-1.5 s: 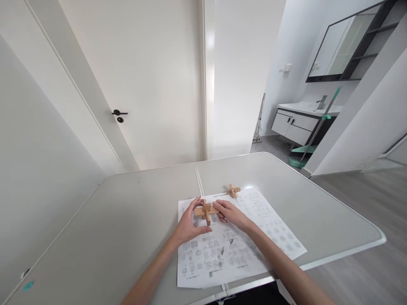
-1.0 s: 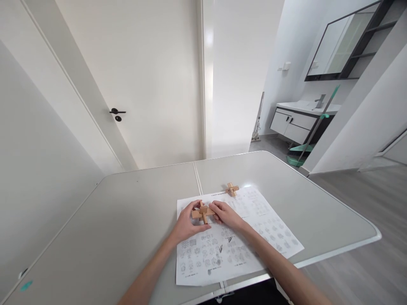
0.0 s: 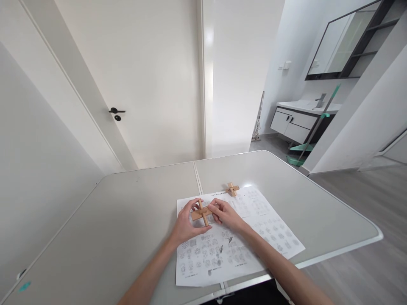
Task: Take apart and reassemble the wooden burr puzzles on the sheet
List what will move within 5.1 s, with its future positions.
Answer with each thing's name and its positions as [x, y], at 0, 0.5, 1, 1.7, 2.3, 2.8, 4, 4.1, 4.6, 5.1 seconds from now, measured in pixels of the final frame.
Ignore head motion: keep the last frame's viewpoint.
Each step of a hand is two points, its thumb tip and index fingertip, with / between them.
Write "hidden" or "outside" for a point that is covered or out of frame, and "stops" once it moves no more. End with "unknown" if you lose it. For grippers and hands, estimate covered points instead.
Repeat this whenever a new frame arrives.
left hand: [210, 227]/[202, 201] [206, 220]/[199, 197] [205, 220]/[199, 198] [204, 219]/[199, 198] [204, 219]/[200, 199] [205, 220]/[200, 200] [204, 220]/[198, 199] [204, 220]/[198, 199] [201, 217]/[196, 199] [201, 216]/[196, 198]
right hand: [209, 204]/[212, 211] [210, 205]/[211, 210] [209, 207]/[211, 210] [210, 208]/[209, 210] [210, 208]/[209, 210] [208, 208]/[210, 211] [208, 209]/[208, 212] [208, 209]/[208, 213] [205, 214]/[206, 217] [205, 214]/[206, 217]

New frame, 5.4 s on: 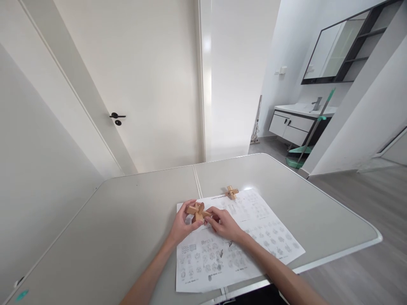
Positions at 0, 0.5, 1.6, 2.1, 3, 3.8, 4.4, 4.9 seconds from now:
darker wooden burr puzzle: [198, 213] [199, 214] [200, 213] [201, 212] [202, 209] [204, 209] [205, 207] [207, 205]
left hand: [202, 220]/[196, 202] [203, 222]/[197, 202] [206, 223]/[200, 203] [207, 220]/[203, 203] [197, 207]/[200, 204] [198, 208]/[202, 208] [200, 209]/[204, 211] [201, 209]/[203, 216]
right hand: [205, 217]/[206, 220] [206, 220]/[206, 225] [208, 219]/[208, 223] [204, 221]/[205, 225] [206, 215]/[203, 219] [209, 213]/[206, 217] [210, 211]/[206, 214] [211, 208]/[207, 211]

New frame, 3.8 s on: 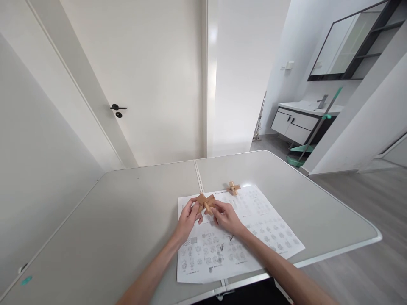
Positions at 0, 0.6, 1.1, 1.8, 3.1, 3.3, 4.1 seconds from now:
left hand: [199, 202]/[203, 202] [201, 204]/[205, 205] [203, 204]/[204, 210] [201, 203]/[199, 212] [202, 203]/[204, 208] [203, 205]/[206, 208] [210, 212]/[210, 217]
right hand: [210, 208]/[207, 211] [211, 206]/[207, 208] [213, 203]/[208, 205] [212, 205]/[208, 207] [211, 207]/[212, 207] [211, 207]/[209, 203] [220, 197]/[218, 193]

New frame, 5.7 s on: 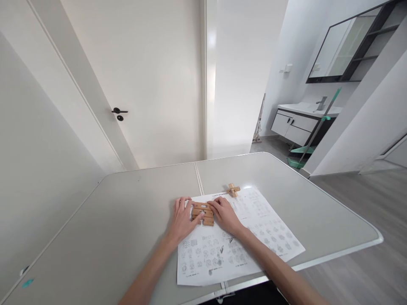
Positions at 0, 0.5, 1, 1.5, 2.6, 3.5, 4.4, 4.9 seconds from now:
darker wooden burr puzzle: [203, 213] [203, 216] [196, 209] [190, 205] [185, 203] stops
pale wooden burr puzzle: [233, 190] [233, 190] [233, 190] [233, 190] [220, 191] [204, 212] stops
left hand: [202, 213]/[197, 208] [199, 222]/[204, 210] [196, 215]/[193, 205] [191, 207]/[185, 201] [193, 205]/[194, 201] [210, 222]/[208, 206] [212, 228]/[211, 208] [213, 223]/[208, 206]
right hand: [213, 206]/[207, 203] [213, 207]/[208, 203] [214, 206]/[210, 201] [217, 202]/[214, 203] [222, 192]/[221, 195] [212, 210]/[209, 208] [208, 222]/[210, 228] [208, 219]/[207, 219]

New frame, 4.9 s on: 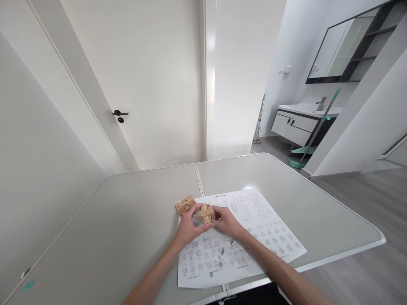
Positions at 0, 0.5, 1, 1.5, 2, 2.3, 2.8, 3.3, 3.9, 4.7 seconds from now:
left hand: [213, 224]/[209, 207] [213, 220]/[210, 207] [204, 209]/[207, 200] [198, 205]/[200, 210] [199, 205]/[201, 210] [200, 206]/[202, 210] [204, 210]/[203, 215] [196, 203]/[191, 209] [201, 209]/[203, 201] [199, 210]/[202, 207]
right hand: [209, 221]/[208, 220] [206, 221]/[205, 206] [205, 222]/[203, 204] [205, 222]/[205, 206] [206, 224]/[209, 208] [214, 208]/[211, 205] [211, 211]/[213, 214] [204, 222]/[208, 221] [219, 203]/[220, 213] [212, 207]/[210, 207]

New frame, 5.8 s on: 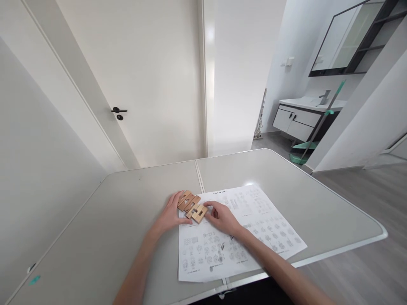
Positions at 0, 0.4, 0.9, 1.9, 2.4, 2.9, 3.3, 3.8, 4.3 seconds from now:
left hand: [192, 223]/[185, 191] [171, 197]/[172, 191] [170, 200]/[173, 192] [170, 200]/[174, 193] [178, 198]/[179, 195] [192, 203]/[187, 198] [190, 203]/[185, 200] [185, 205]/[181, 200] [181, 207]/[178, 203]
right hand: [208, 215]/[204, 207] [214, 207]/[211, 206] [216, 208]/[211, 207] [222, 198]/[219, 199] stops

